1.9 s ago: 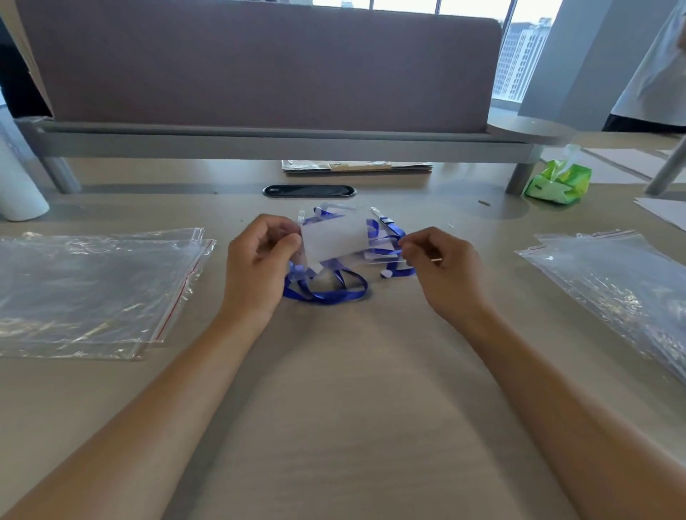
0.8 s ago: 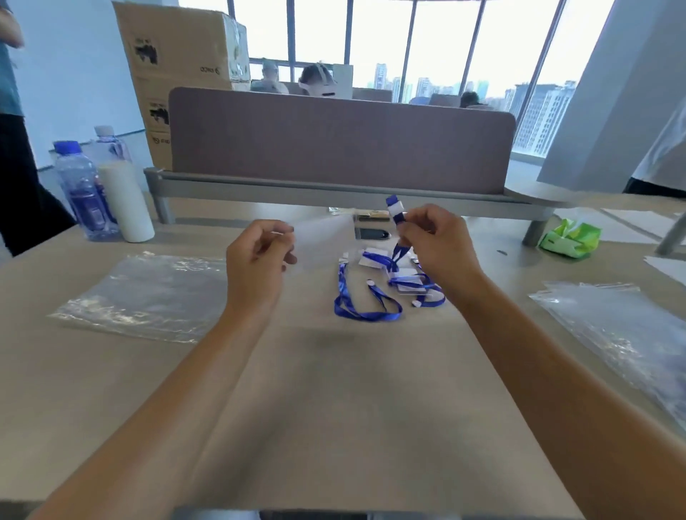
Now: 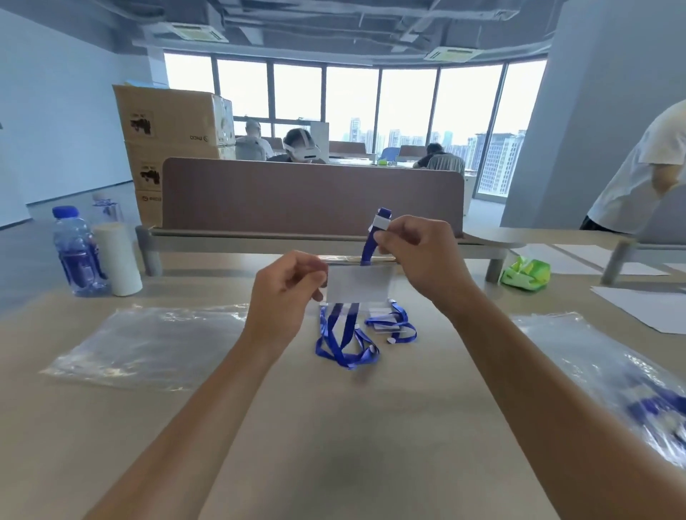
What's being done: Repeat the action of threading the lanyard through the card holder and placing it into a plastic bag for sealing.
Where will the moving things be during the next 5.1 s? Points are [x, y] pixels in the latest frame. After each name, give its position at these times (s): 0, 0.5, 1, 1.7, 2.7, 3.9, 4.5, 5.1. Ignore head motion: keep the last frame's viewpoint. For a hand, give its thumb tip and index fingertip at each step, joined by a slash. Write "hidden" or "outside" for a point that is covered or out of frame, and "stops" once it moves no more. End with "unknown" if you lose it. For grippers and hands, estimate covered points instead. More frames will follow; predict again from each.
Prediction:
clear card holder with white card: [359, 283] [366, 297] [372, 305] [382, 311] [388, 318] [384, 323] [334, 289] [272, 286]
blue lanyard: [354, 311] [349, 336] [347, 337] [348, 343] [361, 353] [357, 358] [324, 352] [292, 335]
left hand: [313, 276]/[324, 271] [335, 285]/[342, 280] [337, 294]/[347, 287] [350, 301]/[357, 294] [357, 312]/[367, 304] [382, 312]/[373, 305] [321, 287]/[317, 289] [256, 276]/[256, 275]
right hand: [380, 232]/[376, 240] [386, 273]/[369, 273] [379, 273]/[367, 283] [386, 291]/[378, 285] [390, 304]/[391, 292] [381, 309]/[383, 298] [385, 279]/[373, 273] [288, 324]/[275, 333]

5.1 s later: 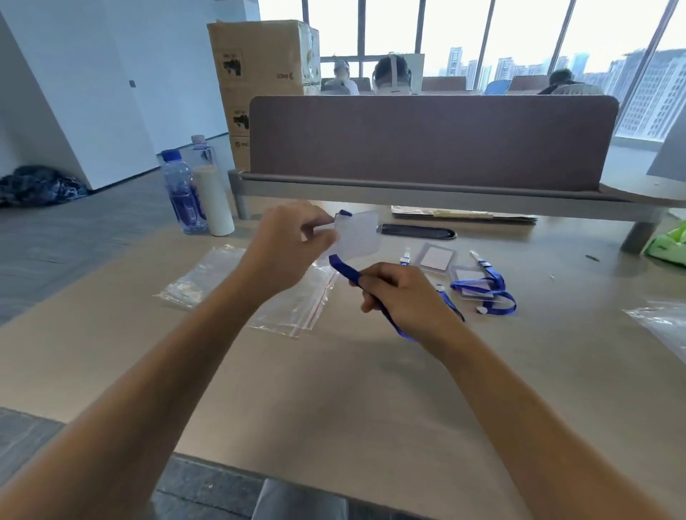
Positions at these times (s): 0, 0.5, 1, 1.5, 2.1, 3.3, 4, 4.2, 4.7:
clear card holder with white card: [352, 236] [349, 247] [347, 260] [314, 246] [336, 289] [329, 306] [352, 289] [361, 302] [366, 306]
blue lanyard: [370, 292] [390, 280] [371, 285] [317, 267] [327, 289] [319, 305] [348, 291] [351, 292] [356, 298]
left hand: [334, 223]/[335, 222] [347, 273]/[351, 265] [317, 254]/[331, 249] [293, 234]/[291, 240] [317, 278]/[320, 286] [316, 295]/[313, 296] [316, 299]/[302, 277] [330, 296]/[306, 289] [315, 287]/[315, 293]
right hand: [366, 278]/[352, 286] [373, 238]/[373, 233] [366, 255]/[354, 257] [343, 287]/[338, 286] [344, 270]/[338, 264] [326, 297]/[323, 287] [358, 280]/[358, 274] [368, 277]/[366, 274] [373, 281]/[373, 280]

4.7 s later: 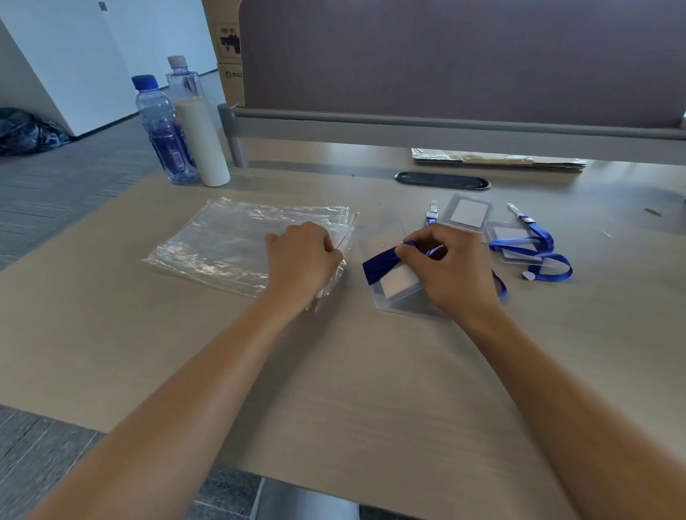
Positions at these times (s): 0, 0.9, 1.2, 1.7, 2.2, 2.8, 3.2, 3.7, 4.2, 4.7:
clear card holder with white card: [394, 273] [385, 283] [360, 296] [360, 296] [385, 286] [468, 277] [415, 366] [419, 367] [430, 359] [436, 349]
blue lanyard: [384, 265] [380, 270] [360, 286] [360, 286] [377, 277] [466, 274] [447, 376] [462, 382] [463, 380] [464, 372]
clear zip bag with red seal line: [252, 252] [285, 282] [285, 280] [291, 280] [334, 278] [510, 177] [575, 286] [648, 308] outside outside
left hand: [330, 249]/[330, 256] [365, 265]/[371, 267] [360, 257]/[363, 262] [373, 231]/[375, 219] [368, 203]/[373, 204] [382, 39]/[390, 49] [448, 57]/[453, 57] [479, 72]/[477, 82] [499, 83]/[504, 91] [494, 94]/[498, 105]
right hand: [404, 243]/[404, 242] [394, 254]/[395, 261] [395, 259]/[394, 284] [397, 306]/[397, 311] [438, 271]/[437, 267] [624, 81]/[627, 68] [493, 71]/[489, 69] [482, 93]/[493, 101] [521, 124]/[528, 135] [537, 152]/[543, 163]

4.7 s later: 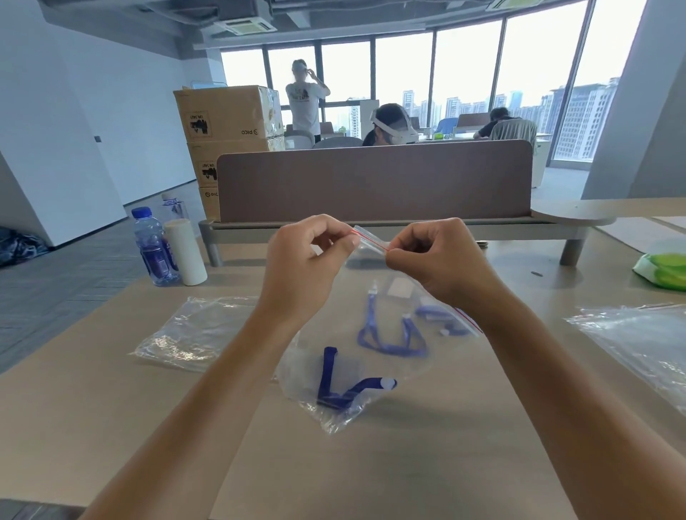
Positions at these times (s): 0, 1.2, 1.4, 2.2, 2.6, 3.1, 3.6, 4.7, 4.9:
clear card holder with white card: [334, 380] [376, 338] [376, 332] [629, 353] outside outside outside hidden hidden
blue lanyard: [345, 388] [385, 337] [381, 334] [656, 355] outside outside outside hidden hidden
clear zip bag with red seal line: [359, 327] [371, 282] [371, 280] [624, 282] outside outside outside [623, 331] [623, 331]
left hand: [352, 232]/[356, 237] [326, 191]/[329, 192] [328, 190]/[331, 191] [536, 193]/[540, 197] [634, 172]/[641, 175] [638, 136]/[642, 143] [639, 214]/[645, 222] [407, 301]/[403, 295] [378, 310]/[375, 302]
right hand: [386, 257]/[389, 263] [453, 224]/[461, 237] [459, 232]/[458, 236] outside outside outside outside [454, 301]/[455, 295] [422, 307]/[423, 298]

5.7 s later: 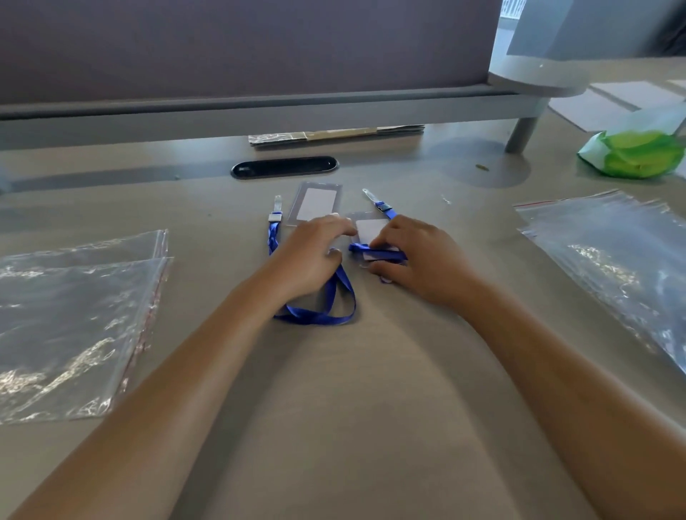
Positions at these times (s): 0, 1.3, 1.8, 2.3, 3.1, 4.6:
clear card holder with white card: [373, 238] [403, 250] [403, 220] [383, 184] [361, 172] [392, 200]
blue lanyard: [381, 249] [427, 259] [416, 242] [382, 215] [396, 235] [374, 265]
left hand: [332, 248]/[355, 227] [388, 249]/[375, 251] [371, 216]/[376, 216] [342, 180]/[353, 173] [326, 153]/[338, 146] [360, 182]/[370, 175]
right hand: [370, 264]/[374, 249] [423, 277]/[418, 257] [423, 242]/[428, 223] [414, 263]/[420, 262] [459, 143]/[454, 147] [408, 175]/[395, 168]

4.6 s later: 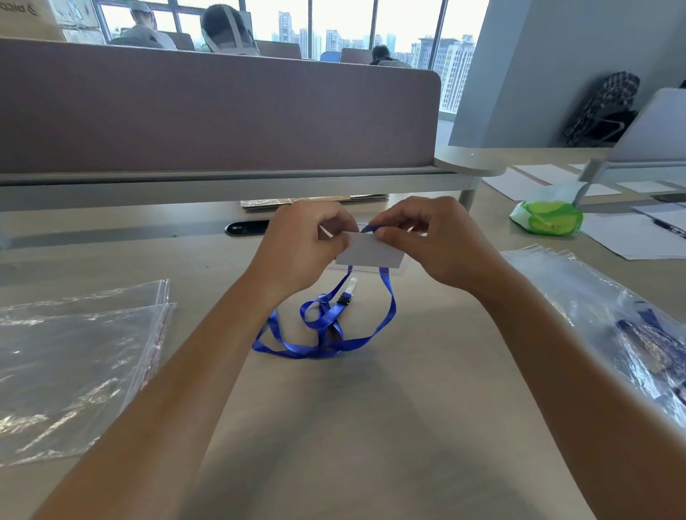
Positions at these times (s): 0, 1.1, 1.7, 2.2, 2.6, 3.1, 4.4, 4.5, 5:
clear card holder with white card: [370, 250] [352, 226] [341, 216] [347, 233] [386, 265] [366, 209] [384, 264] stops
blue lanyard: [359, 300] [334, 283] [334, 273] [379, 249] [379, 251] [363, 230] [374, 257] [375, 257] [367, 262]
left hand: [346, 236]/[354, 230] [340, 203]/[341, 203] [324, 191]/[328, 190] [347, 226]/[349, 226] [366, 236]/[372, 230] [334, 194]/[343, 189] [372, 242]/[372, 240] [376, 244]/[374, 244] [374, 238]/[373, 236]
right hand: [382, 230]/[372, 226] [416, 223]/[395, 216] [342, 270]/[317, 270] [371, 234]/[369, 245] [389, 214]/[386, 214] [377, 262]/[364, 266] [400, 242]/[398, 240] [401, 238]/[400, 236] [389, 226]/[399, 232]

